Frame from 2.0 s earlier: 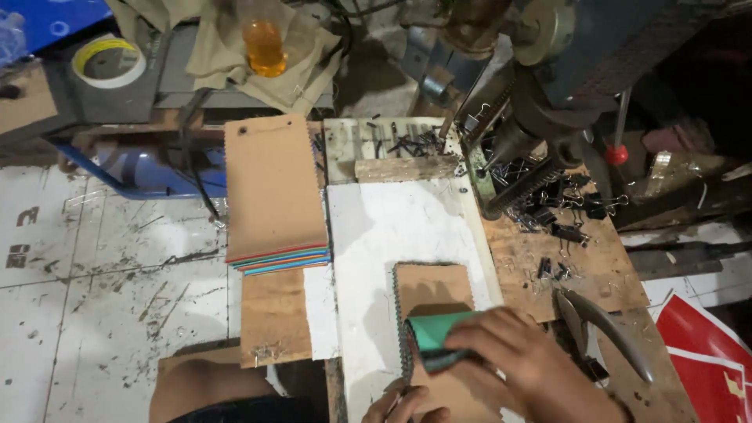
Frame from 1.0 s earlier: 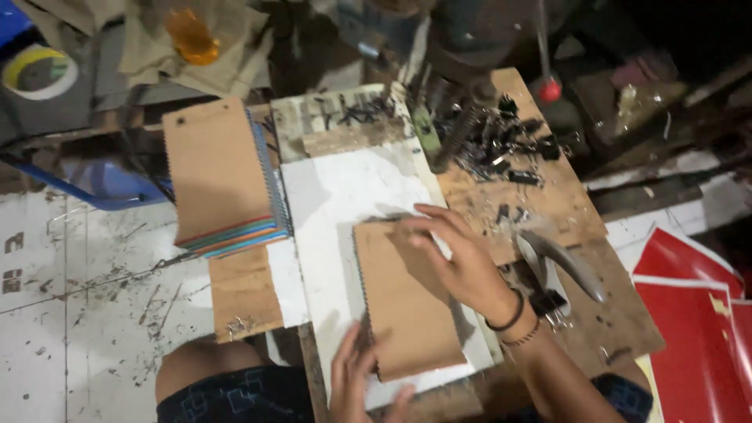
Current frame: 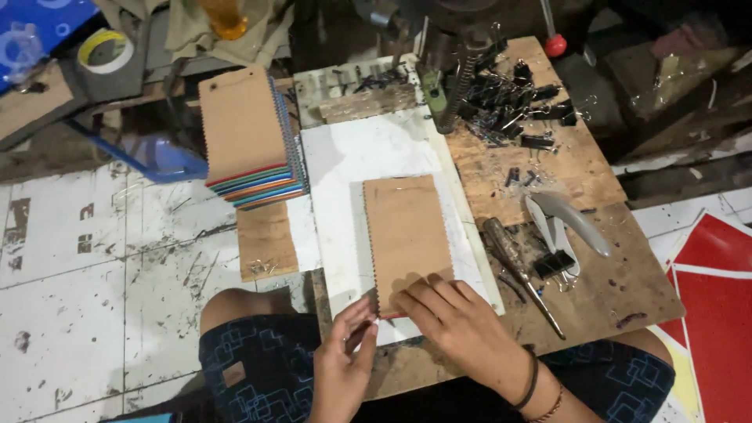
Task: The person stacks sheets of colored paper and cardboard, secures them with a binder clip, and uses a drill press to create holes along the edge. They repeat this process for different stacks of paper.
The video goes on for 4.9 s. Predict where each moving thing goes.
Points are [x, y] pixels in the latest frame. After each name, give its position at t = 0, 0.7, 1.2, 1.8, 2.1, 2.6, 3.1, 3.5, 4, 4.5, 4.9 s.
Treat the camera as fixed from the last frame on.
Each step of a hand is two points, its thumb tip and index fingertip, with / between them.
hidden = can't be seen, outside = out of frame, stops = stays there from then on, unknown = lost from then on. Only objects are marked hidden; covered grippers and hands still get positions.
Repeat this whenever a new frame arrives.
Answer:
tan-covered stack of colored sheets: [408, 244] [407, 243] [408, 243] [407, 242] [408, 241] [408, 241] [408, 239] [409, 244] [408, 247] [408, 251] [409, 260]
left hand: [374, 327]/[366, 299] [379, 331]/[380, 321] [378, 320]/[382, 309] [384, 318]/[381, 313] [380, 320]/[380, 311] [386, 320]/[382, 313] [384, 320]/[380, 315] [384, 330]/[373, 309] [394, 349]/[366, 280] [407, 349]/[392, 301] [425, 371]/[411, 324]
right hand: [426, 314]/[395, 297] [423, 309]/[404, 290] [412, 313]/[405, 290] [411, 309]/[403, 285] [413, 311]/[406, 286] [413, 307]/[412, 287] [421, 304]/[411, 286] [413, 323]/[407, 295] [444, 289]/[454, 252] [447, 294]/[449, 255] [506, 241]/[504, 209]

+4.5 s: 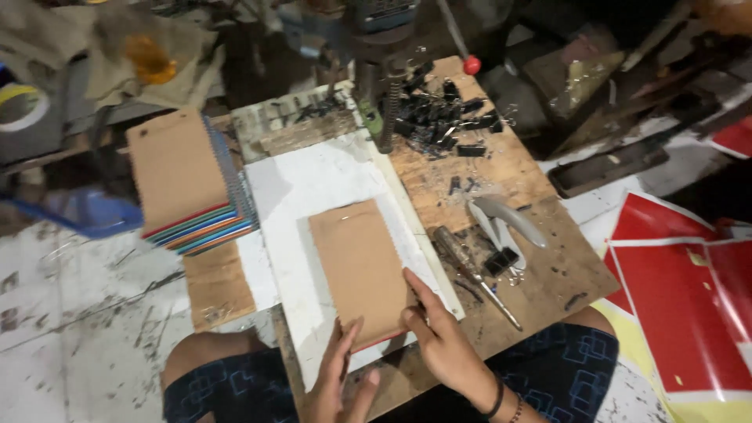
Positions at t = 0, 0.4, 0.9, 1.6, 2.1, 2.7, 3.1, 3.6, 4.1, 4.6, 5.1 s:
tan-covered stack of colored sheets: [363, 273] [367, 281] [371, 279] [372, 286] [368, 278] [365, 284] [361, 282] [362, 285] [359, 284] [371, 280] [380, 258]
gray plier stapler: [503, 227] [503, 227] [444, 217] [365, 230] [365, 230] [368, 237] [358, 234] [354, 235] [361, 228] [509, 233] [497, 226]
left hand: [375, 371]/[355, 325] [396, 390]/[378, 344] [329, 242]/[316, 219] [330, 222]/[325, 210] [332, 221]/[325, 212] [337, 226]/[331, 216] [330, 222]/[332, 224] [327, 224]/[327, 228] [327, 223]/[327, 227] [316, 302]/[289, 283] [341, 270]/[325, 245]
right hand: [407, 308]/[404, 270] [452, 249]/[446, 219] [441, 209]/[429, 183] [364, 240]/[356, 218] [363, 235]/[365, 229] [363, 250]/[363, 219] [356, 248]/[354, 218] [351, 245]/[348, 216] [358, 242]/[359, 212] [501, 211]/[498, 195] [498, 230]/[497, 206]

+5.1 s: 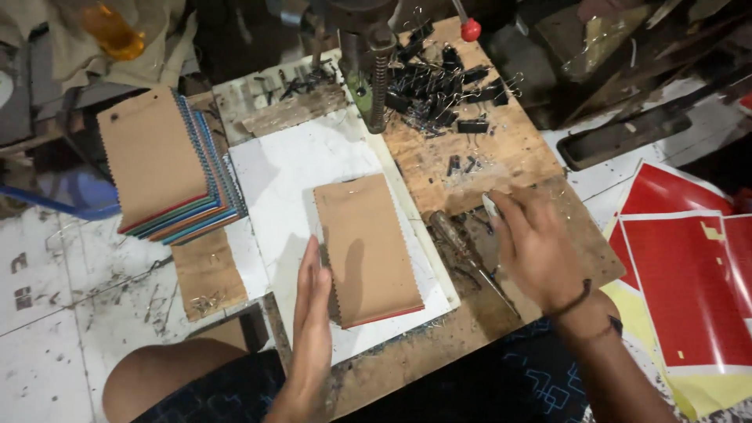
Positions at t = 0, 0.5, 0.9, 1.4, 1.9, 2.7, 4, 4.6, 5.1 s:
gray plier stapler: [493, 214] [515, 227] stops
left hand: [321, 269]/[309, 238] [334, 320]/[323, 268] [366, 338]/[340, 279] [351, 358]/[344, 342] [364, 351]/[359, 325] [366, 344]/[360, 317] [355, 334]/[359, 322] [346, 324]/[354, 322] [360, 306]/[361, 329]
right hand: [493, 220]/[493, 193] [416, 265]/[412, 224] [401, 288]/[385, 256] [389, 331]/[375, 296] [389, 308]/[379, 291] [387, 298]/[376, 286] [380, 308]/[374, 283] [380, 307]/[374, 282] [404, 269]/[396, 254]

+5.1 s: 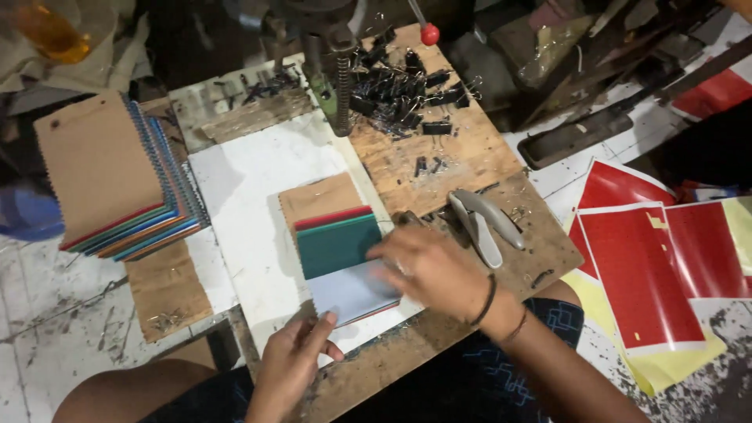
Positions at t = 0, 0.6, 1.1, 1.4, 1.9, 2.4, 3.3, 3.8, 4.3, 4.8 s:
black binder clip: hidden [538, 207] [350, 354] [346, 365] [341, 358] [333, 351] [363, 308] [350, 315] [350, 315] [355, 335]
left hand: [333, 312]/[335, 337] [329, 317]/[336, 329] [356, 364]/[334, 335] [349, 367]/[334, 331] [329, 318]/[314, 356] [329, 318]/[316, 354] [340, 324]/[338, 351] [326, 318]/[309, 353] [320, 310]/[302, 280] [326, 344]/[326, 321]
right hand: [376, 272]/[367, 258] [565, 208]/[560, 231] [370, 343]/[380, 369] [363, 356]/[373, 381] [365, 364]/[359, 388] [357, 357]/[353, 382] [378, 324]/[359, 349] [399, 287]/[407, 296] [391, 247]/[381, 224] [378, 290]/[380, 266]

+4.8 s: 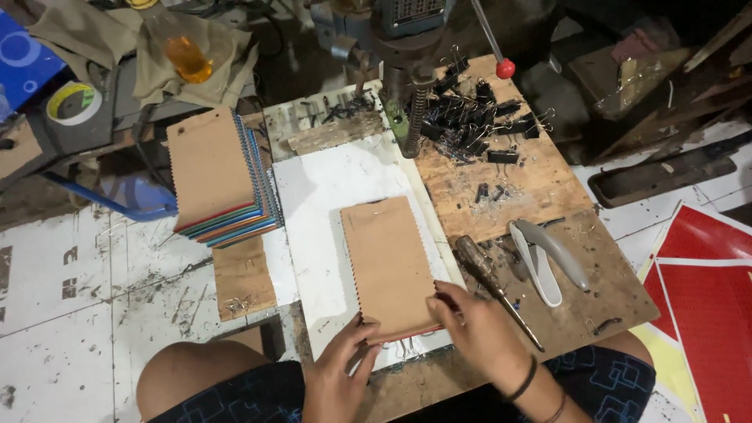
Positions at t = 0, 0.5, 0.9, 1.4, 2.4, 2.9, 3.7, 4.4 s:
tan-covered stack of colored sheets: [391, 268] [384, 270] [386, 273] [386, 272] [384, 246] [384, 240] [387, 241] [385, 232]
black binder clip: [405, 348] [356, 340] [361, 349] [361, 347] hidden hidden [335, 284] hidden
left hand: [377, 351]/[380, 329] [327, 349]/[335, 294] [357, 297]/[348, 327] [367, 298]/[334, 279] [333, 272]/[321, 268] [358, 310]/[356, 287] [365, 237]/[327, 243] [329, 231]/[299, 214]
right hand: [431, 308]/[435, 285] [412, 322]/[420, 297] [415, 303]/[425, 284] [423, 300]/[428, 278] [433, 208]/[433, 211] [439, 210]/[441, 198] [448, 209]/[444, 203] [450, 210]/[450, 201]

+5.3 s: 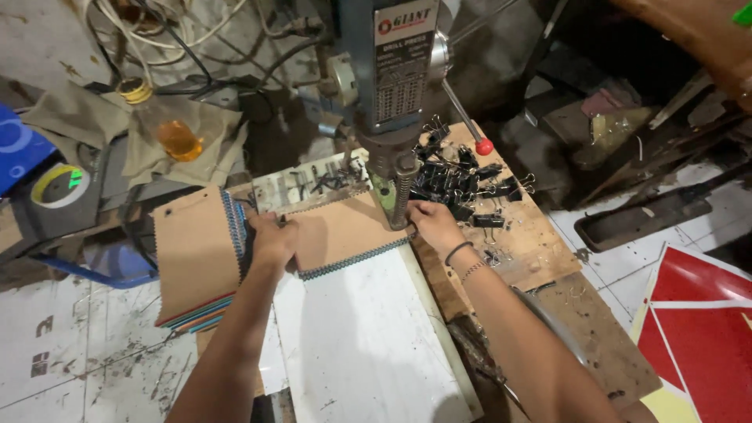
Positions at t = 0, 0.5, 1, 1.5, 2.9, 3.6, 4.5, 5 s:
drill press feed handle with red knob: [475, 134] [475, 134] [475, 134] [475, 134] [474, 134] [481, 100] [490, 136] [463, 122]
left hand: [297, 217]/[258, 208] [318, 234]/[295, 219] [343, 270]/[340, 247] [340, 271]/[339, 248] [377, 228]/[368, 201] [378, 231]/[375, 213] stops
right hand: [404, 208]/[403, 201] [403, 208]/[402, 200] [400, 209]/[400, 203] [401, 210]/[400, 206] outside [475, 79]/[482, 53] outside outside/[563, 2]

